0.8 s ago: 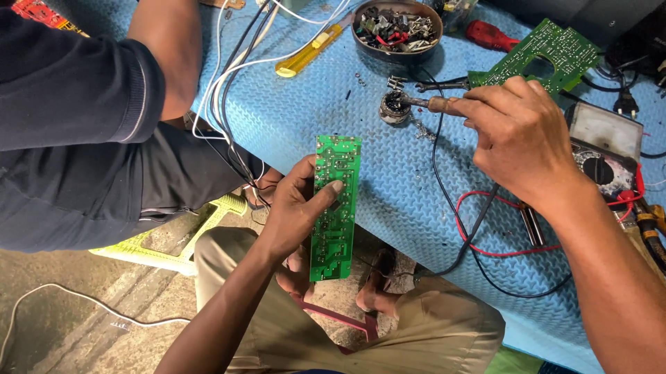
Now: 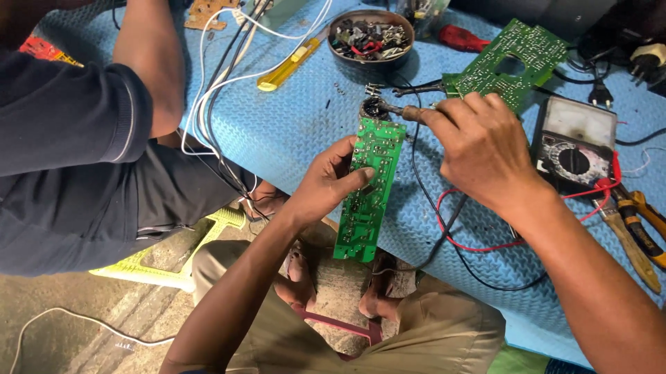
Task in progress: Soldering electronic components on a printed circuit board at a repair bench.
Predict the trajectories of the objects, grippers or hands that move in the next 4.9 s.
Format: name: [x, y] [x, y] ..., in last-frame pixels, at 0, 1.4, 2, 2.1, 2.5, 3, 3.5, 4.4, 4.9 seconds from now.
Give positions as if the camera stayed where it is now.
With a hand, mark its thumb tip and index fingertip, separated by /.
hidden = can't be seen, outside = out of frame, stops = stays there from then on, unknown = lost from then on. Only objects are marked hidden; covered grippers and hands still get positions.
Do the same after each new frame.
long narrow green circuit board: [368, 190] [362, 195] [382, 188] [382, 189] [378, 192] stops
wooden-handled soldering iron: [427, 116] [507, 144] [490, 172] [484, 175] [479, 178] stops
left hand: [371, 171]/[380, 149] [370, 169]/[378, 141] [396, 168]/[403, 140] [397, 169]/[405, 142] [401, 168]/[409, 142] [401, 171]/[407, 146] stops
right hand: [462, 138]/[413, 108] [516, 159]/[521, 137] [495, 182]/[506, 164] [489, 185]/[501, 168] [487, 186]/[493, 170] stops

